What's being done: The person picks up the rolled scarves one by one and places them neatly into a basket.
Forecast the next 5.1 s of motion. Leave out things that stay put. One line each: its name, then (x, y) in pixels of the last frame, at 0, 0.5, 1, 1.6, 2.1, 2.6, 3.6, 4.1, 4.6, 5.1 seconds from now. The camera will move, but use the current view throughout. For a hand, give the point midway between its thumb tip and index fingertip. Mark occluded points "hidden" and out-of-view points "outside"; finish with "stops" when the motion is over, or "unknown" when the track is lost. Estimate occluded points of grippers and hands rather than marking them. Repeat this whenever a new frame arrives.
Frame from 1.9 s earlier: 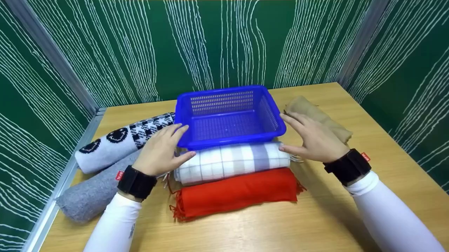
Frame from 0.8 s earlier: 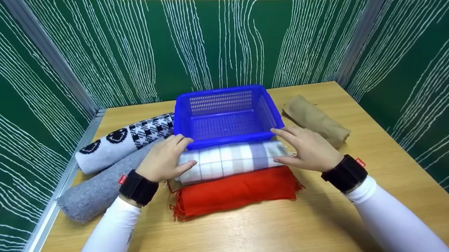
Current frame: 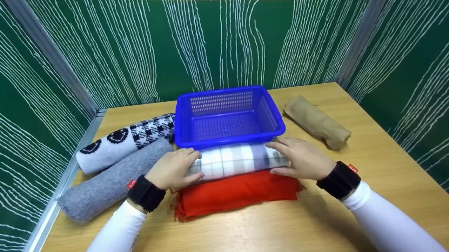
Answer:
left hand: (211, 167) (215, 175) (218, 185) (216, 193) (218, 195) (218, 197) (216, 195) (214, 195) (212, 194) (211, 190)
right hand: (277, 157) (273, 166) (273, 174) (274, 178) (275, 181) (276, 183) (279, 182) stops

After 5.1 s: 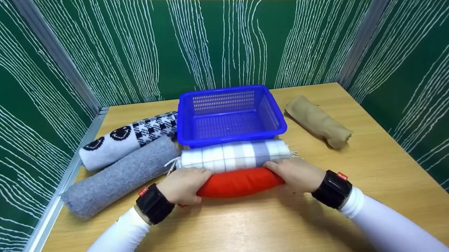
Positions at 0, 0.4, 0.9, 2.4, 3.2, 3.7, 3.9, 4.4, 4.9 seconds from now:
rolled red scarf: (239, 183) (240, 180) (241, 176) (242, 164) (241, 156) (242, 150) (242, 149) (240, 145) (239, 141)
left hand: (213, 188) (214, 185) (215, 180) (216, 169) (214, 159) (214, 153) (214, 151) (213, 148) (213, 144)
right hand: (281, 177) (282, 173) (284, 170) (284, 157) (285, 150) (286, 144) (285, 144) (284, 139) (283, 134)

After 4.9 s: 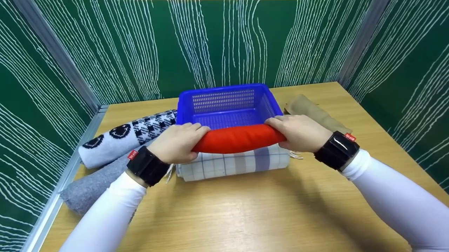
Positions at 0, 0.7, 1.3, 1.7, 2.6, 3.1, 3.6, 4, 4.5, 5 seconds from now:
rolled red scarf: (239, 139) (238, 134) (238, 130) (237, 125) (236, 118) (235, 118) (235, 118) (235, 119) (234, 122) (233, 124)
left hand: (212, 142) (214, 137) (213, 132) (214, 128) (213, 121) (213, 120) (214, 120) (214, 121) (214, 125) (211, 126)
right hand: (283, 132) (282, 127) (280, 124) (281, 120) (278, 113) (275, 113) (276, 113) (274, 114) (272, 116) (269, 119)

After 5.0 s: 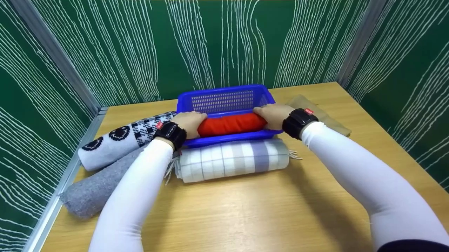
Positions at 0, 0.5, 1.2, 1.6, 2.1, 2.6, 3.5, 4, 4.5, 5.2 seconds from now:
left hand: (211, 128) (212, 130) (212, 132) (212, 131) (211, 133) (211, 133) (208, 132) (210, 133) (216, 131) (221, 123)

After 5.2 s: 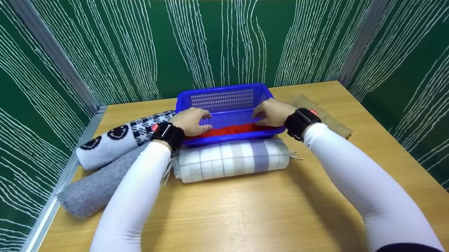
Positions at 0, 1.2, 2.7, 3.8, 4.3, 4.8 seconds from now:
left hand: (221, 122) (220, 121) (220, 137) (218, 151) (221, 157) (221, 159)
right hand: (264, 121) (266, 118) (265, 134) (267, 147) (267, 154) (265, 157)

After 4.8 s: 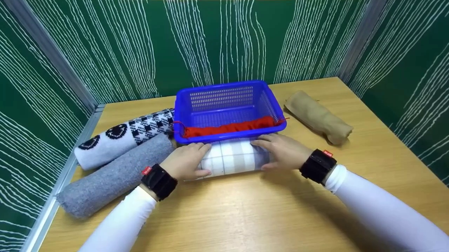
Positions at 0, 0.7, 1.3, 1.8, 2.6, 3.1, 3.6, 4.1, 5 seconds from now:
rolled white plaid scarf: (232, 157) (231, 157) (233, 159) (234, 161) (235, 160) (234, 158) (235, 155) (236, 151) (236, 143)
left hand: (221, 158) (219, 159) (217, 161) (217, 165) (212, 165) (211, 163) (210, 160) (211, 157) (209, 148)
right hand: (265, 155) (263, 153) (266, 153) (268, 157) (270, 153) (269, 153) (270, 151) (273, 144) (275, 138)

